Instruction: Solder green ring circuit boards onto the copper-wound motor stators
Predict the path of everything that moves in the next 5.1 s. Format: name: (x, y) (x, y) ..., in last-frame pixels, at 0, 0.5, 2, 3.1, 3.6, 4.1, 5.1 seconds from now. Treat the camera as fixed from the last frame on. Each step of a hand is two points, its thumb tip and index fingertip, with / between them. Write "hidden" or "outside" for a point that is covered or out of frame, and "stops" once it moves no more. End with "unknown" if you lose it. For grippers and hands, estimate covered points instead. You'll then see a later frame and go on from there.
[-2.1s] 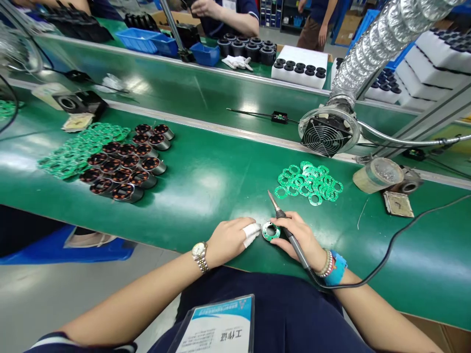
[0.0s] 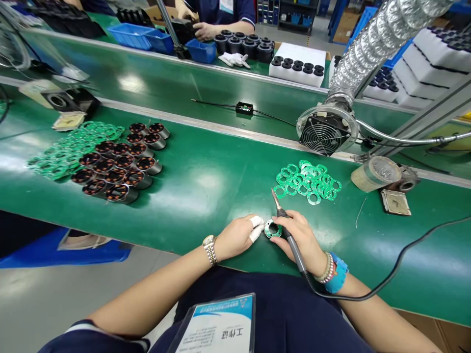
soldering iron: (289, 236) (291, 234) (289, 233) (290, 234) (290, 234) (290, 233) (322, 207)
stator with green ring board: (272, 230) (274, 226) (275, 227) (274, 226) (274, 225) (272, 225) (278, 129)
left hand: (262, 228)/(262, 234) (261, 228)/(262, 232) (251, 241)/(268, 231) (263, 233)/(266, 233) (262, 232)/(265, 233) (267, 233)/(262, 236) (268, 178)/(264, 167)
right hand: (274, 238)/(272, 222) (274, 238)/(272, 220) (274, 238)/(271, 222) (274, 237)/(272, 221) (274, 237)/(272, 221) (274, 238)/(272, 222) (313, 205)/(311, 192)

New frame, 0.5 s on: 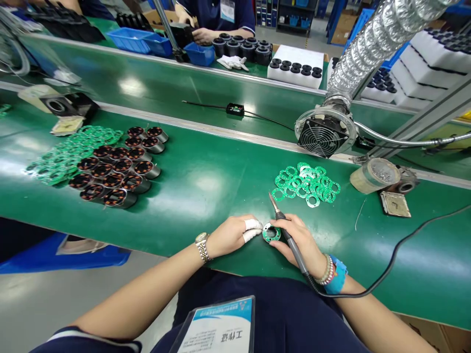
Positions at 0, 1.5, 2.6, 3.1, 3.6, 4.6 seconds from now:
soldering iron: (289, 238) (287, 237) (288, 238) (289, 238) (288, 237) (321, 210)
stator with green ring board: (271, 233) (272, 234) (271, 233) (271, 232) (269, 231) (272, 136)
left hand: (259, 232)/(261, 236) (250, 246)/(266, 235) (261, 238)/(265, 237) (261, 236)/(263, 237) (265, 237)/(261, 241) (267, 181)/(263, 170)
right hand: (272, 242)/(270, 224) (273, 242)/(270, 226) (273, 242)/(270, 225) (273, 242)/(270, 225) (272, 242)/(270, 226) (311, 208)/(310, 195)

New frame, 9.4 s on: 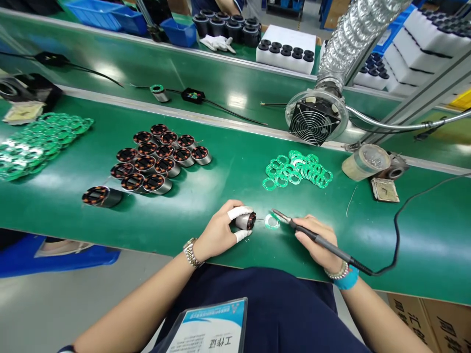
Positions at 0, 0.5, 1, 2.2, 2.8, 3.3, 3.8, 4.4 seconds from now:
soldering iron: (313, 236) (310, 234) (309, 233) (369, 212) (322, 211) (279, 210) (264, 218) (270, 216)
green ring circuit board: (272, 221) (272, 221) (272, 221) (272, 221) (265, 216) (259, 211) (251, 221) (256, 222)
left hand: (248, 229)/(252, 212) (248, 228)/(254, 212) (248, 227)/(255, 211) (249, 228)/(254, 213) (264, 235)/(257, 215) (261, 236)/(253, 214) (255, 231)/(250, 216) (252, 222)/(250, 224)
right hand: (296, 233)/(291, 223) (294, 231)/(290, 228) (293, 231)/(289, 228) (352, 191)/(351, 183) unknown

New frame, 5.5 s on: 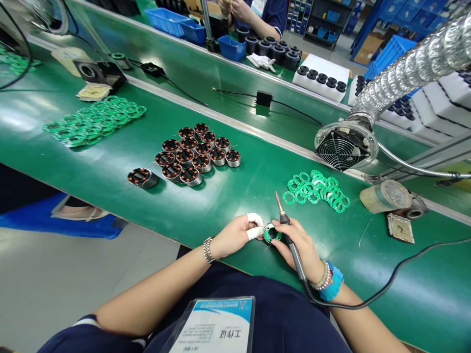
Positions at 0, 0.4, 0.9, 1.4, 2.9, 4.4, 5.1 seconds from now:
soldering iron: (290, 240) (319, 259) (316, 259) (290, 237) (323, 261) (291, 241) (289, 239)
left hand: (268, 231)/(263, 232) (265, 231)/(261, 232) (266, 229)/(262, 231) (265, 229)/(262, 231) (267, 237)/(264, 241) (267, 242)/(266, 242) (266, 238)/(261, 239)
right hand: (276, 242)/(273, 230) (299, 251)/(291, 243) (294, 250)/(285, 245) (277, 240)/(269, 226) (300, 250)/(294, 240) (274, 242)/(276, 227) (273, 241)/(274, 225)

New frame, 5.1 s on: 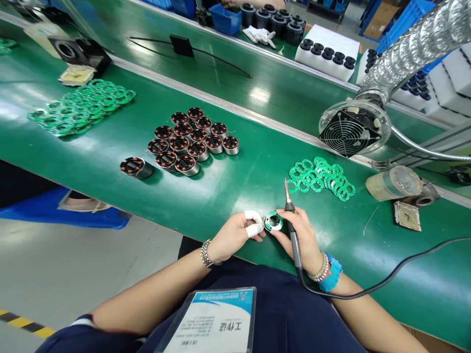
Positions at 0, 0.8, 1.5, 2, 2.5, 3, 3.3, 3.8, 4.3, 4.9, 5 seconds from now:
soldering iron: (292, 228) (320, 264) (335, 265) (311, 244) (295, 229) (305, 226) (306, 225) (300, 227) (300, 233) (296, 230) (296, 230)
left hand: (268, 227)/(263, 228) (264, 227)/(263, 228) (265, 227)/(262, 228) (266, 226)/(263, 231) (272, 234)/(270, 204) (272, 233)/(273, 213) (269, 232)/(271, 213) (269, 232)/(271, 215) (270, 233)/(273, 214) (255, 233)/(265, 230) (256, 233)/(265, 230)
right hand: (275, 231)/(276, 214) (296, 252)/(285, 245) (311, 250)/(302, 241) unknown

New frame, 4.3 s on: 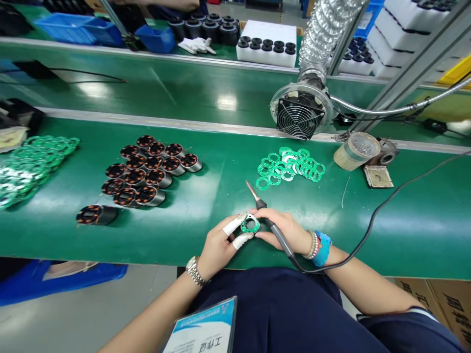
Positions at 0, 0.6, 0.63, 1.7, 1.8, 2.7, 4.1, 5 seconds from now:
left hand: (249, 234)/(248, 215) (232, 239)/(243, 233) (233, 239)/(242, 233) (238, 235)/(240, 231) (236, 235)/(240, 232) (232, 233)/(237, 222) (243, 226)/(238, 226) (242, 222)/(240, 235)

